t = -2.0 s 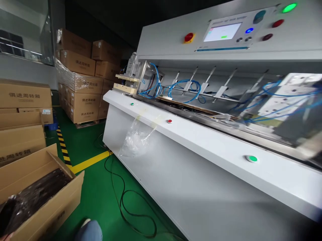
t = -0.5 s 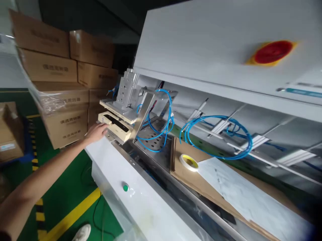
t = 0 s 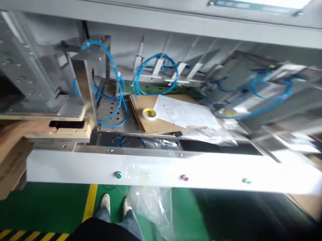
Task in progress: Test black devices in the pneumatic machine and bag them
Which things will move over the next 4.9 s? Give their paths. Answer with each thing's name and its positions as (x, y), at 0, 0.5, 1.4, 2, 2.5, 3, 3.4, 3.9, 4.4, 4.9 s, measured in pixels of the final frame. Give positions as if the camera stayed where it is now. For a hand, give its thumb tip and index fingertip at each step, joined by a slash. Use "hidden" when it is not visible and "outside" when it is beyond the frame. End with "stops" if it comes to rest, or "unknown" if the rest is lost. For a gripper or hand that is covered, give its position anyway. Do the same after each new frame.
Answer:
black oblong device: (66, 125) (70, 135) (155, 167) (154, 165) (151, 165) (151, 165) (148, 164) (146, 164) (155, 165) (150, 160)
left hand: (61, 119)/(52, 121) (63, 144)/(67, 131) (144, 169)/(151, 158) (144, 167)/(151, 159) (132, 179)/(135, 177) (130, 173)/(131, 173) (130, 162)/(131, 163) (143, 177)/(149, 168) (142, 169)/(142, 158) (145, 160)/(141, 154)

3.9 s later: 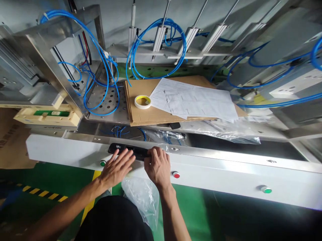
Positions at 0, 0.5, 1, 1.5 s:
black oblong device: (134, 153) (142, 155) (138, 149) (134, 149)
left hand: (127, 165)/(133, 157) (128, 158)/(130, 147) (130, 149)/(128, 143) (130, 149)/(130, 142)
right hand: (150, 156)/(146, 153) (142, 162)/(141, 154) (139, 153)/(137, 145) (137, 146)/(140, 138)

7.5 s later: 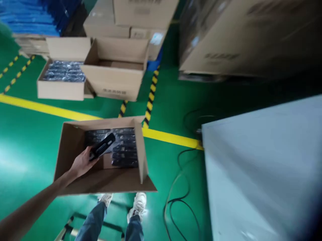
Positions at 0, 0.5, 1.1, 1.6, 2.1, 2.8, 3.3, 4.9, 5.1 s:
black oblong device: (101, 147) outside outside (127, 201) hidden hidden hidden hidden hidden
small clear plastic bag: (103, 146) outside (197, 229) (165, 187) hidden hidden hidden hidden hidden
left hand: (95, 157)/(93, 150) outside/(104, 230) outside/(176, 236) (118, 221)/(112, 199) unknown

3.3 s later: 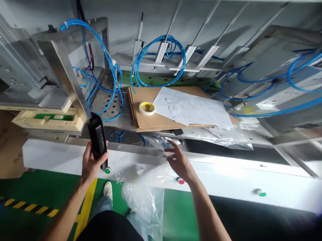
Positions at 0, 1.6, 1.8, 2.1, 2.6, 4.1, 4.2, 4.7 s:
black oblong device: (98, 141) (73, 168) (45, 148) (52, 111) (55, 110) (48, 115) stops
small clear plastic bag: (143, 171) hidden hidden hidden hidden (135, 150) (135, 150) hidden
left hand: (109, 152)/(102, 143) (74, 164)/(79, 186) (34, 137)/(47, 155) outside/(17, 127) (41, 117)/(44, 109) (50, 140)/(47, 132) (68, 157)/(70, 151) (105, 180)/(108, 173)
right hand: (169, 156)/(167, 140) (92, 164)/(82, 155) (65, 149)/(66, 133) (66, 117)/(69, 107) (67, 113)/(75, 111) (69, 156)/(72, 146) (80, 167)/(82, 159) (219, 206)/(230, 205)

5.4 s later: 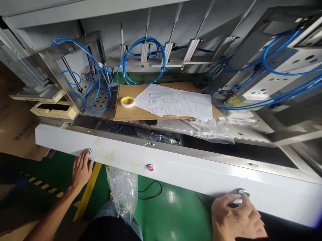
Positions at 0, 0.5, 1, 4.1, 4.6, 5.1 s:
left hand: (92, 161)/(88, 150) (110, 147)/(106, 132) (108, 151)/(101, 130) outside outside outside
right hand: (224, 193)/(242, 190) (131, 154)/(135, 141) (135, 154)/(139, 139) unknown

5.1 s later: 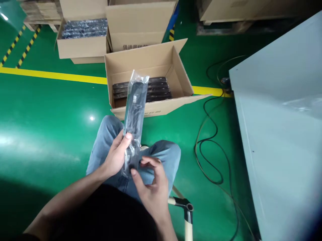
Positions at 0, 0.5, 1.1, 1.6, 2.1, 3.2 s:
black oblong device in clear plastic sleeve: (134, 124) (126, 122) (121, 122) (127, 130) (131, 133) (152, 173)
left hand: (130, 130)/(136, 136) (121, 132)/(130, 136) (115, 129)/(127, 134) (124, 131)/(132, 134) (126, 130)/(134, 139) (151, 172)/(148, 176)
right hand: (136, 165)/(142, 155) (136, 167)/(137, 161) (141, 170)/(136, 167) (142, 171)/(139, 171) (155, 165)/(150, 166) (179, 146)/(178, 147)

